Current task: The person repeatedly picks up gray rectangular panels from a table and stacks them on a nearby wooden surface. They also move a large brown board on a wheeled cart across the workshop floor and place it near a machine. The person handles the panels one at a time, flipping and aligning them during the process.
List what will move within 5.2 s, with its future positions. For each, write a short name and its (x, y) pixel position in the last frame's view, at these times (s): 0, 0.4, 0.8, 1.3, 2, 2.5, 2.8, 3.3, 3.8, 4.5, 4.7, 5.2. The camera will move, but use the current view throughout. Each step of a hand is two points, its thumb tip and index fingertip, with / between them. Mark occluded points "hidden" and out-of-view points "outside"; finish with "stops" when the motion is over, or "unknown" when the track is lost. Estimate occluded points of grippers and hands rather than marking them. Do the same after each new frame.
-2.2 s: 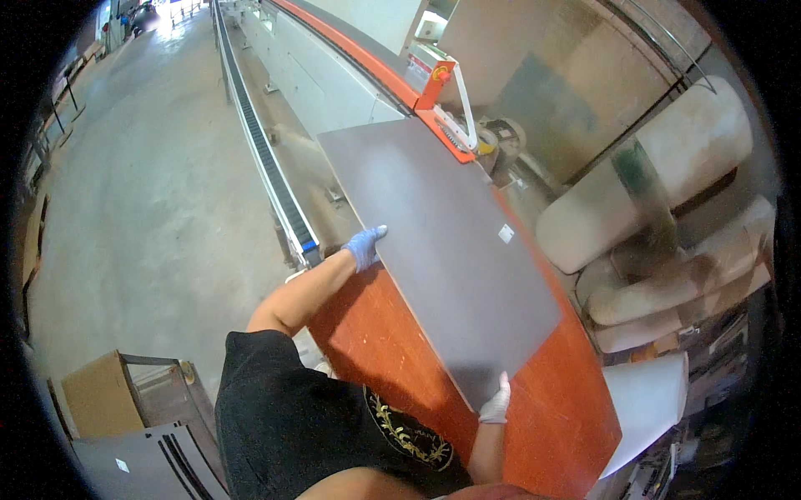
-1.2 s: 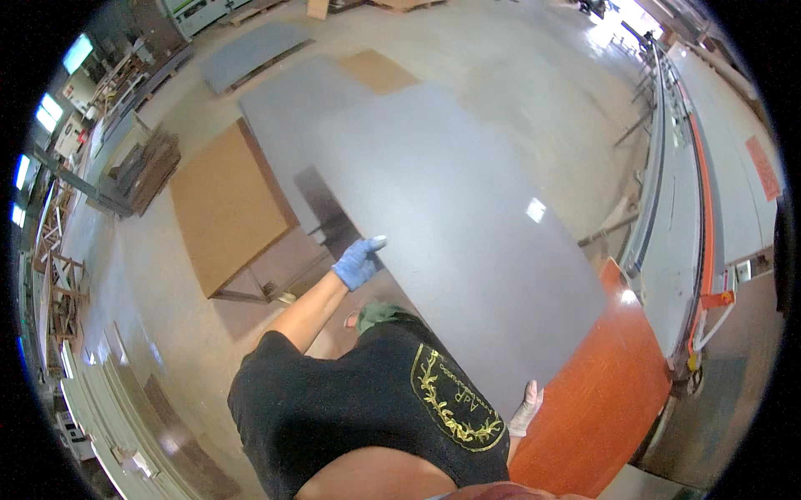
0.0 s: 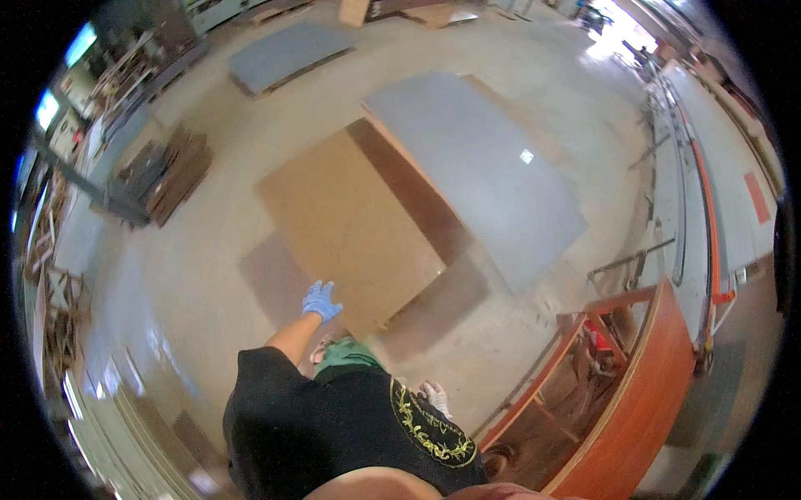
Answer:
wheeled cart with brown board top: (382, 212) (379, 190) (368, 182) (408, 153) (489, 122) (533, 103) (561, 100) (583, 88) (595, 77) (607, 69) (610, 67) (615, 66)
left hand: (340, 307)/(330, 281) (272, 241)/(285, 209) (268, 233)/(288, 208) (305, 186)/(327, 159) unknown
right hand: (424, 381)/(425, 378) (361, 326)/(382, 343) (371, 321)/(380, 344) (399, 271)/(406, 298) (494, 205)/(500, 224) (551, 173)/(552, 189) (579, 161)/(581, 176) (604, 136)/(607, 147) (613, 116)/(615, 124) (623, 99)/(624, 105) (623, 95)/(625, 101) (628, 89)/(629, 94)

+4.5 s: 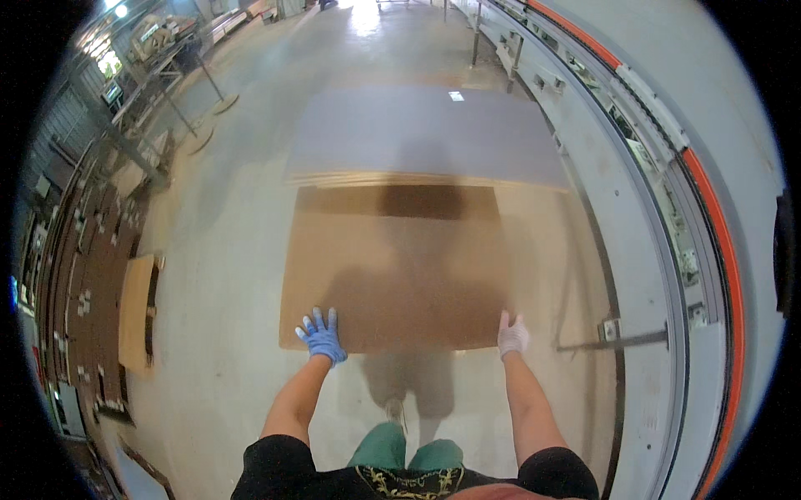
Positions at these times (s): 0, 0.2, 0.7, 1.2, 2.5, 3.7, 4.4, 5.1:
wheeled cart with brown board top: (394, 231) (397, 153) (404, 66) (402, 26) outside outside outside outside
left hand: (347, 350)/(331, 307) (345, 280)/(332, 239) (363, 144)/(352, 122) (374, 75)/(369, 64) (378, 16)/(375, 12) outside outside outside
right hand: (507, 309)/(517, 317) (494, 241)/(506, 250) (472, 123)/(483, 132) (455, 64)/(465, 71) (424, 9)/(429, 13) outside outside outside

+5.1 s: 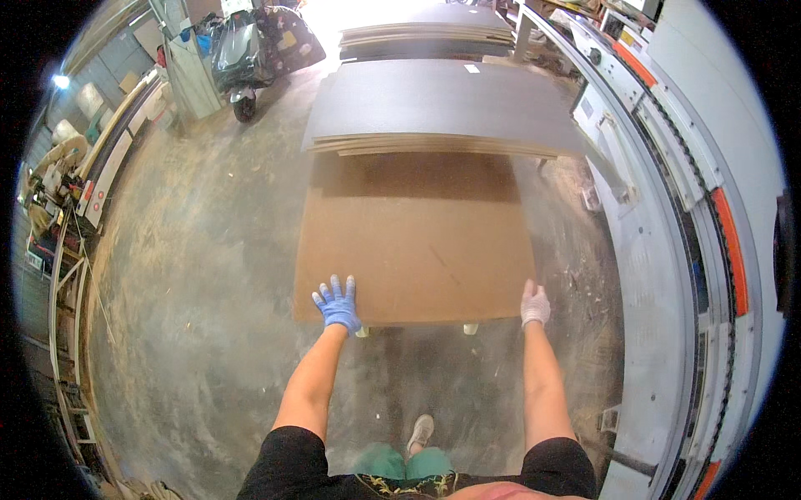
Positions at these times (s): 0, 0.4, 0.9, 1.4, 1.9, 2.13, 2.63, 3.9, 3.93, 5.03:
gray rectangular panel: (441, 102) (441, 102) (441, 102) (441, 102) (423, 90) (421, 91) (416, 96) (434, 81) (437, 82) (559, 37)
wheeled cart with brown board top: (416, 200) (421, 141) (431, 104) (440, 74) (449, 69) stops
right hand: (530, 280)/(537, 287) (522, 219)/(529, 229) (507, 172)/(514, 182) (541, 144)/(540, 150) (528, 71)/(530, 81) (510, 57)/(509, 66) (499, 53)/(497, 65) (462, 33)/(460, 40) (464, 33)/(461, 41) (534, 17)/(538, 19)

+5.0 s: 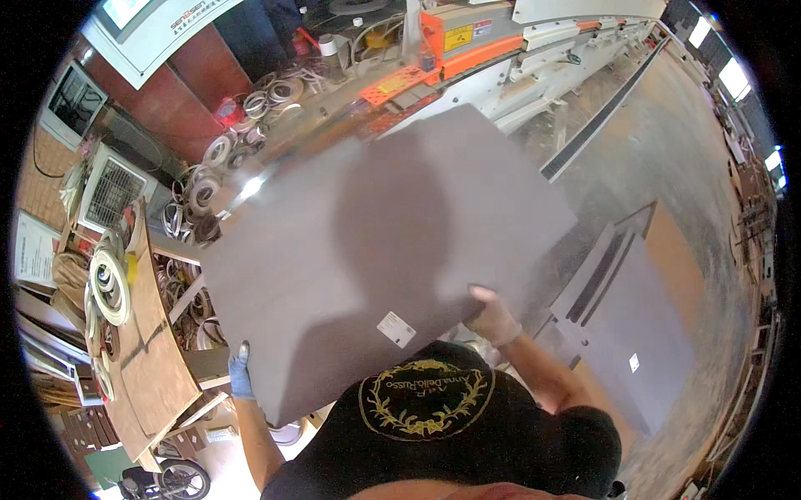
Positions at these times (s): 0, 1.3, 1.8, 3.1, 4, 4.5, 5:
gray rectangular panel: (382, 250) (373, 198) (403, 170) (519, 112) stops
gray rectangular panel: (636, 331) (636, 331) (636, 331) (619, 360) (382, 295) (309, 256) (299, 228)
left hand: (246, 344)/(247, 333) (257, 290)/(273, 290) (291, 236)/(283, 230) (537, 295)/(528, 290) (266, 362)/(265, 354) (235, 337)/(242, 330) (237, 320)/(240, 314)
right hand: (464, 304)/(453, 293) (445, 184)/(432, 189) (555, 287)/(570, 284) (590, 400)/(583, 386) (505, 293)/(492, 281) (405, 245)/(392, 245) (381, 246)/(380, 249)

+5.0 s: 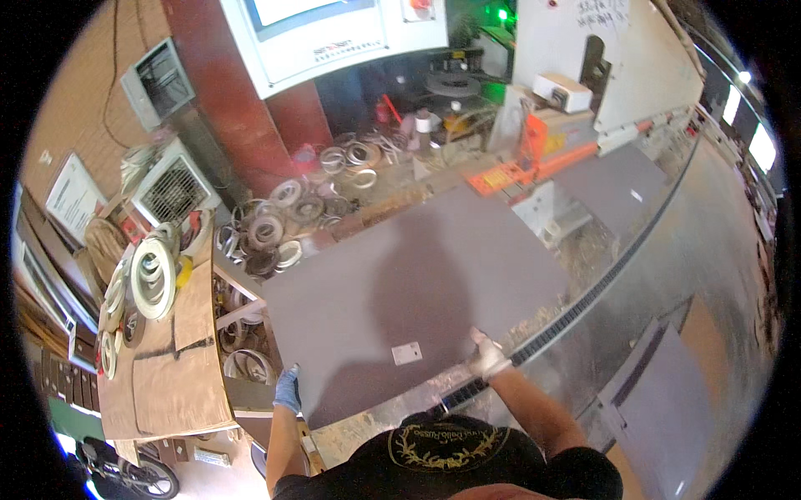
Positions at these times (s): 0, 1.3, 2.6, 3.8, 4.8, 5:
gray rectangular panel: (407, 294) (448, 278) (460, 273) (556, 251) (604, 216) (604, 216)
gray rectangular panel: (666, 412) (666, 412) (666, 412) (669, 427) (622, 387) (561, 389)
left hand: (298, 365)/(300, 360) (317, 353)/(320, 352) (336, 342)/(352, 344) (463, 342)/(457, 325) (573, 368)/(561, 355) (464, 395)/(452, 378)
right hand: (472, 325)/(465, 327) (492, 310)/(483, 314) (512, 297)/(504, 310) (619, 408)/(607, 407) (644, 470)/(637, 457) (625, 454)/(612, 442)

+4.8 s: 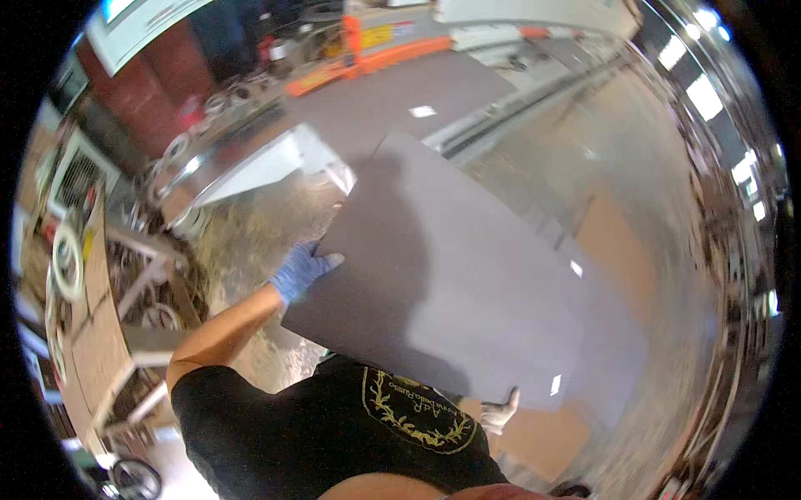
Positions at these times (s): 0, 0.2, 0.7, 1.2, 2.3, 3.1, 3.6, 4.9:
gray rectangular panel: (438, 281) (303, 311) (176, 273) (159, 245) (189, 205) (197, 201) (199, 197) (223, 184)
left hand: (335, 262)/(333, 250) (233, 304)/(231, 291) (162, 364)/(166, 356) (155, 341)/(164, 335) (158, 313)/(168, 312) (158, 311)/(170, 311) (160, 308)/(174, 310) (184, 268)/(201, 270)
right hand: (522, 381)/(512, 364) (487, 361)/(469, 346) (336, 268)/(331, 260) (272, 245)/(261, 248) (268, 231)/(269, 233) (275, 232)/(277, 234) (277, 227)/(278, 230) (329, 188)/(338, 189)

